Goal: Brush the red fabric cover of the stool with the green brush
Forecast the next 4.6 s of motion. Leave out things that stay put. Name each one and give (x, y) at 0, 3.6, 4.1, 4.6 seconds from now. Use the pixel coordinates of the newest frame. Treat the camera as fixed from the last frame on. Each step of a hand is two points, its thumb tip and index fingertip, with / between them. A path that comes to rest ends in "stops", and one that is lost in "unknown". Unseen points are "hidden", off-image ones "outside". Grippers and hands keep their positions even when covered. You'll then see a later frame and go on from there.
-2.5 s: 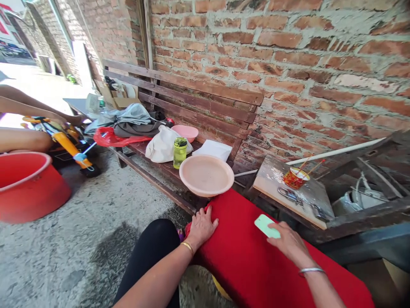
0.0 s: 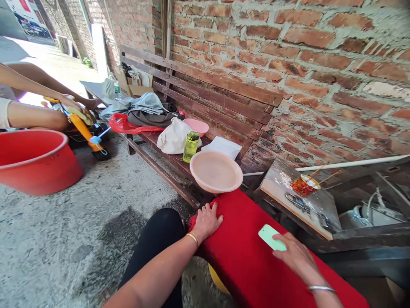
light green scrub brush: (272, 238) (251, 251) (285, 292) (289, 297)
left hand: (222, 217)/(215, 203) (208, 213)/(209, 213) stops
right hand: (281, 254)/(274, 242) (254, 267)/(251, 254) outside/(283, 291) (280, 302)/(275, 287)

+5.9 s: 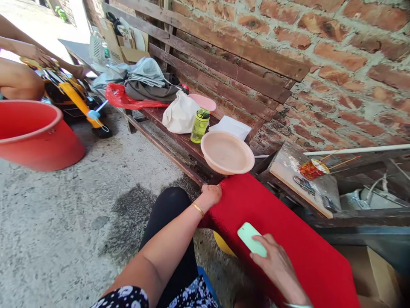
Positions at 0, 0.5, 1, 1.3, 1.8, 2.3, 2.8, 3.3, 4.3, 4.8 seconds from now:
light green scrub brush: (252, 240) (277, 268) (279, 262) (225, 216) (235, 215) (244, 214) (280, 258) (289, 258) (270, 267) (260, 271)
left hand: (217, 190)/(218, 191) (217, 190)/(217, 191) (217, 190)/(218, 191) (216, 193)/(217, 192) (218, 190)/(218, 191) (214, 190)/(216, 192) (224, 193)/(216, 189) (215, 188)/(216, 189) (227, 190)/(219, 184) (226, 189)/(218, 183)
right hand: (258, 253)/(252, 240) (280, 282)/(274, 265) (281, 272)/(279, 261) (227, 225)/(225, 214) unknown

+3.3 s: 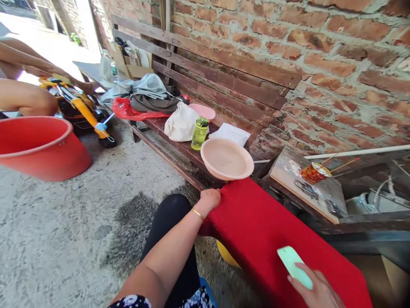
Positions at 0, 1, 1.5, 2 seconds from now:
light green scrub brush: (295, 267) (275, 276) (265, 281) outside
left hand: (216, 194)/(217, 195) (228, 196)/(220, 190) stops

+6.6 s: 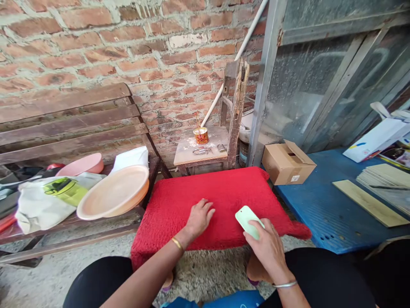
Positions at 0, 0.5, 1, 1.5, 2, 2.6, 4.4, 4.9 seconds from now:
light green scrub brush: (250, 222) (254, 225) (266, 226) (289, 225) (303, 225) (228, 231) hidden (174, 180)
left hand: (212, 210)/(214, 206) (200, 215)/(198, 205) (199, 214)/(198, 205) (199, 214)/(198, 205) (199, 215)/(198, 205) (199, 215)/(198, 205) (165, 209)/(162, 202) (153, 209)/(151, 206)
right hand: (251, 230)/(251, 223) (259, 233)/(260, 226) (271, 234)/(271, 227) (285, 231)/(288, 225) (291, 227)/(296, 222) (233, 241)/(231, 232) unknown

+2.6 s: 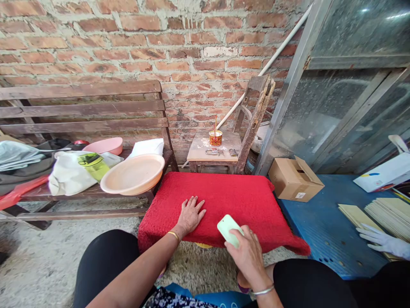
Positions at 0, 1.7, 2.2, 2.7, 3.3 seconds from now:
light green scrub brush: (231, 230) hidden (185, 174) (192, 174) (188, 179)
left hand: (204, 210)/(204, 201) (172, 199)/(170, 192) (163, 196)/(160, 194) stops

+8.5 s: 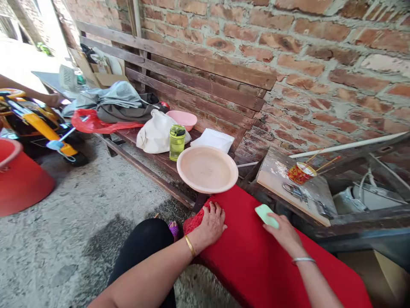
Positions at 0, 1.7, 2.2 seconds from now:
light green scrub brush: (267, 216) (234, 192) hidden
right hand: (266, 223)/(266, 216) (233, 195)/(234, 189) unknown

